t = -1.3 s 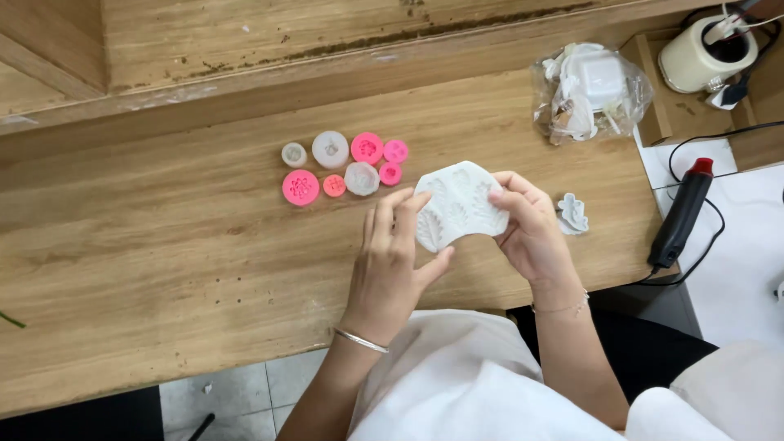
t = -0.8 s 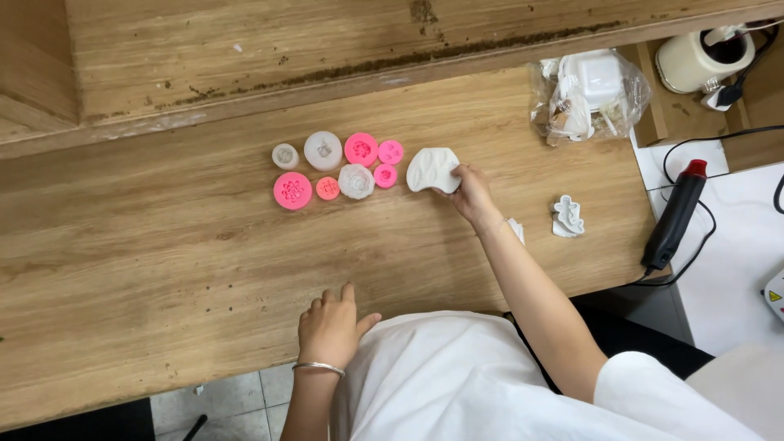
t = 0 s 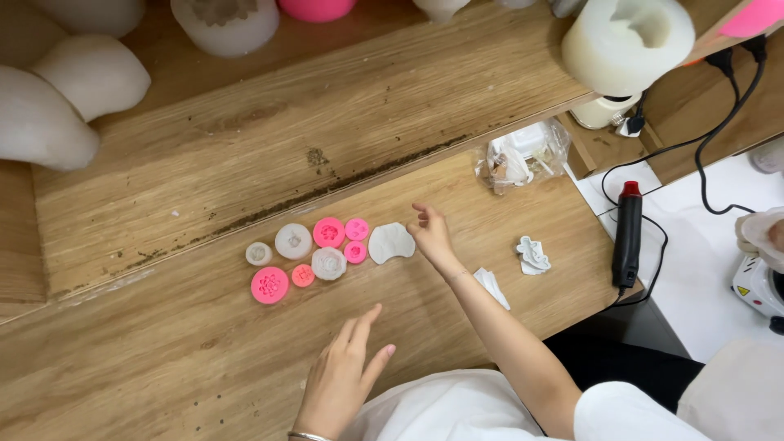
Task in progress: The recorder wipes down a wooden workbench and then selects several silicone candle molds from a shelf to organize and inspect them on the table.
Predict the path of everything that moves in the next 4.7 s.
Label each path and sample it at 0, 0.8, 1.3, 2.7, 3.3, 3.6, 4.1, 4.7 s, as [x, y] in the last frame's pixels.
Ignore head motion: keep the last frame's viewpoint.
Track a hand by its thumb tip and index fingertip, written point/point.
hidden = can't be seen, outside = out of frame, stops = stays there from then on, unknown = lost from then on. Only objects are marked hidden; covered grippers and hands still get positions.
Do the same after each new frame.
round cream silicone mold: [628, 43] [649, 32] [638, 32] [422, 262] [414, 255] [423, 222] [365, 209] [376, 197]
left hand: [391, 349]/[375, 305] [646, 108]/[697, 18] [655, 63]/outside [406, 273]/[383, 236] [401, 270]/[386, 251] [401, 303]/[390, 285] [382, 331]/[373, 320] [382, 319]/[376, 303]
right hand: [411, 225]/[417, 206] [636, 74]/outside [610, 68]/outside [409, 302]/[448, 253] [409, 284]/[427, 239] [417, 240]/[432, 214] [366, 223]/[372, 204] [372, 220]/[378, 189]

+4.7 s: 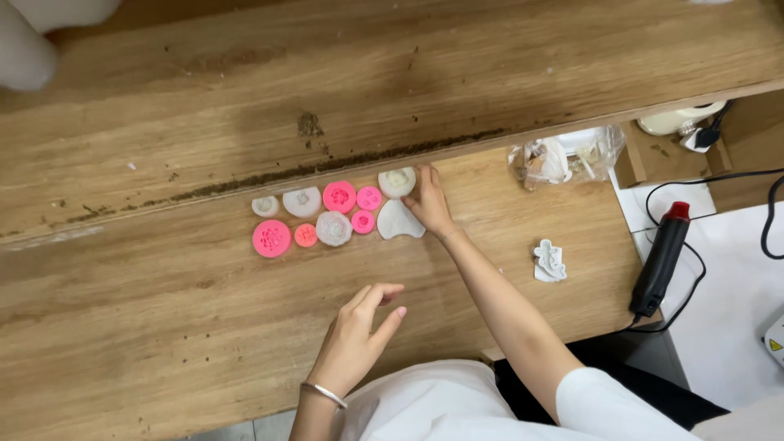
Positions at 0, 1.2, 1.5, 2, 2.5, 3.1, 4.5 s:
white heart-shaped silicone mold: hidden outside outside outside [354, 285] [311, 256] [182, 350]
left hand: [401, 310]/[397, 291] outside outside outside [350, 315]/[319, 248] [305, 271]/[302, 262] [217, 319]/[199, 281]
right hand: [403, 196]/[416, 165] outside outside outside [399, 293]/[355, 264] [332, 279]/[321, 253] [269, 302]/[242, 288]

